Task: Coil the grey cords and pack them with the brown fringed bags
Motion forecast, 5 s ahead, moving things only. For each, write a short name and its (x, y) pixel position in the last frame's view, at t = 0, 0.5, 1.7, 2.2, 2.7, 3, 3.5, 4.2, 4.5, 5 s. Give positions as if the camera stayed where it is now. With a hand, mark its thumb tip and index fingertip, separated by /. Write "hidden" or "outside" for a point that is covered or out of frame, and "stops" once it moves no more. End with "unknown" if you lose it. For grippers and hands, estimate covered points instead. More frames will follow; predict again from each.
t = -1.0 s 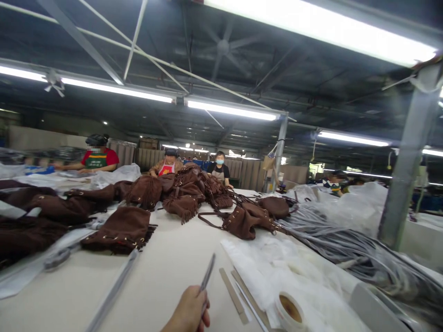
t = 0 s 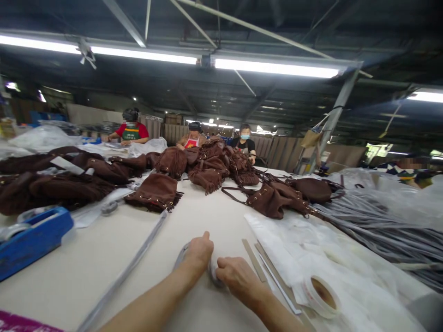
grey plastic-wrapped cord: (212, 267) (212, 271) (222, 278) (223, 280) (224, 290) (227, 291) (236, 293) (246, 292) (249, 282) (242, 291)
left hand: (207, 245)/(211, 250) (204, 259)/(212, 259) (219, 275)/(222, 275) (220, 272)/(221, 270) (213, 289)/(210, 290) (224, 291)/(228, 280) (226, 287)/(231, 289) (236, 287)/(243, 292) (240, 293)/(244, 295) (230, 290)/(238, 290)
right hand: (221, 271)/(222, 281) (226, 274)/(224, 283) (231, 264)/(226, 265) (229, 276)/(222, 271) (234, 290)/(229, 297) (236, 292)/(232, 300) (245, 292)/(239, 300) (253, 286)/(247, 298) (256, 279)/(255, 284) (251, 284)/(244, 287)

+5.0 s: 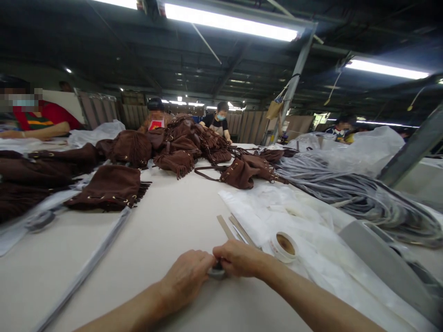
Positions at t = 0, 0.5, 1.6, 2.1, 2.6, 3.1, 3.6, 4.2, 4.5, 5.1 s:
grey plastic-wrapped cord: (217, 271) (221, 257) (216, 260) (216, 262) (219, 255) (213, 255) (214, 257) (213, 261) (214, 251) (214, 256)
left hand: (205, 275)/(213, 271) (213, 273)/(219, 274) (206, 262)/(211, 268) (203, 262)/(212, 265) (206, 271)/(216, 266) (206, 262)/(212, 263) (204, 263)/(209, 265) (201, 265)/(209, 266) (211, 262)/(217, 261) (205, 260)/(210, 264)
right hand: (225, 262)/(219, 267) (225, 256)/(220, 257) (220, 254)/(214, 256) (223, 258)/(218, 258) (223, 253)/(218, 255) (217, 249)/(214, 250) (217, 252)/(213, 253) (217, 255)/(212, 257) (219, 250)/(216, 254) (215, 250)/(213, 252)

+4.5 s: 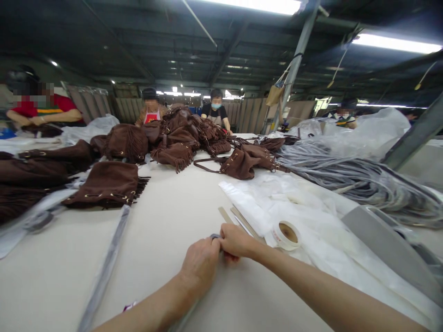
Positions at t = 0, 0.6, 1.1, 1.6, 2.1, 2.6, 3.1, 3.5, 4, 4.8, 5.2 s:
grey plastic-wrapped cord: (217, 242) (216, 247) (215, 247) (215, 244) (214, 243) (213, 244) (214, 241) (216, 244) (214, 249) (217, 243) (216, 252)
left hand: (214, 253)/(219, 251) (207, 251)/(213, 254) (201, 255)/(211, 253) (204, 253)/(210, 256) (207, 256)/(215, 254) (204, 259)/(214, 251) (208, 251)/(213, 253) (211, 261)/(216, 251) (203, 272)/(209, 268) (217, 260)/(221, 256) (203, 254)/(210, 254)
right hand: (221, 240)/(218, 244) (217, 241)/(216, 243) (220, 243)/(218, 245) (220, 243)/(220, 253) (216, 238)/(215, 237) (219, 241)/(215, 241) (216, 238)/(215, 240) (219, 239)/(218, 238) (218, 239)/(216, 239) (223, 241)/(222, 242) (220, 245)/(219, 247)

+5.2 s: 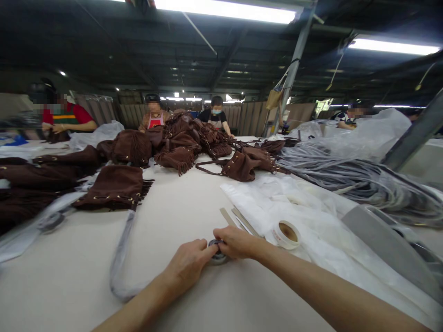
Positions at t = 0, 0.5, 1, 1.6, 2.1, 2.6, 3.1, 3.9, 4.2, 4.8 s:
grey plastic-wrapped cord: (217, 252) (216, 248) (214, 248) (213, 252) (210, 247) (213, 255) (214, 243) (208, 241) (206, 248) (203, 238)
left hand: (205, 254)/(212, 254) (212, 262)/(219, 261) (211, 263)/(217, 263) (205, 260)/(210, 264) (205, 263)/(215, 264) (202, 258)/(209, 255) (214, 260)/(219, 262) (208, 255)/(212, 256) (199, 257)/(201, 254) (205, 254)/(207, 255)
right hand: (221, 245)/(220, 247) (223, 244)/(219, 244) (218, 244)/(218, 241) (215, 245)/(214, 243) (215, 242)/(214, 244) (214, 246)/(215, 247) (219, 240)/(221, 243) (212, 238)/(213, 237) (210, 243)/(209, 243) unknown

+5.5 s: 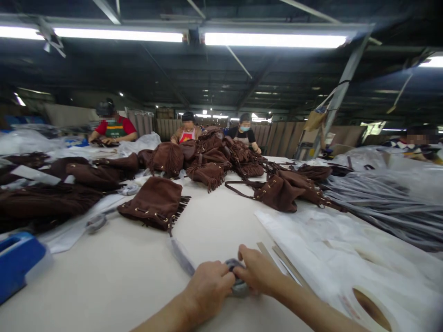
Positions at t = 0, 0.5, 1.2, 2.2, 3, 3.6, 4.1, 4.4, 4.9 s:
grey plastic-wrapped cord: (236, 277) (229, 270) (231, 278) (235, 275) (235, 270) (225, 268) (218, 268) (215, 260) (211, 263)
brown fringed bag: (155, 203) (153, 201) (155, 202) (161, 205) (161, 208) (161, 209) (161, 213) stops
left hand: (230, 291)/(228, 287) (191, 253)/(186, 260) (219, 286)/(220, 288) (230, 285)/(233, 292) (230, 283)/(233, 283) (216, 272)/(217, 276) (209, 277)/(217, 272) (210, 270)/(212, 274) (199, 268)/(209, 266)
right hand: (238, 267)/(237, 263) (239, 268)/(234, 267) (238, 268)/(233, 265) (237, 268)/(238, 265) (240, 264)/(239, 261) (228, 261)/(223, 257) (224, 259)/(221, 258) (220, 255)/(218, 250) (218, 256)/(215, 255)

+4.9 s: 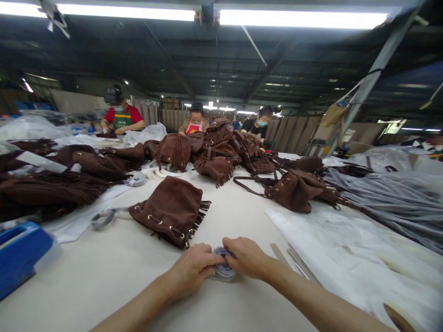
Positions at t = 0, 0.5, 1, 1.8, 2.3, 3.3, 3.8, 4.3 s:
grey plastic-wrapped cord: (224, 264) (217, 254) (206, 259) (196, 268) (192, 275) hidden hidden (191, 276)
brown fringed bag: (172, 210) (171, 209) (166, 210) (153, 210) (163, 213) hidden hidden (169, 213)
left hand: (211, 268)/(223, 267) (207, 261)/(216, 260) (198, 251)/(205, 248) (177, 249)/(206, 229) (175, 265)/(184, 273) unknown
right hand: (231, 257)/(228, 255) (223, 259)/(215, 248) (220, 266)/(207, 251) (207, 251)/(204, 249) (204, 255)/(200, 242) unknown

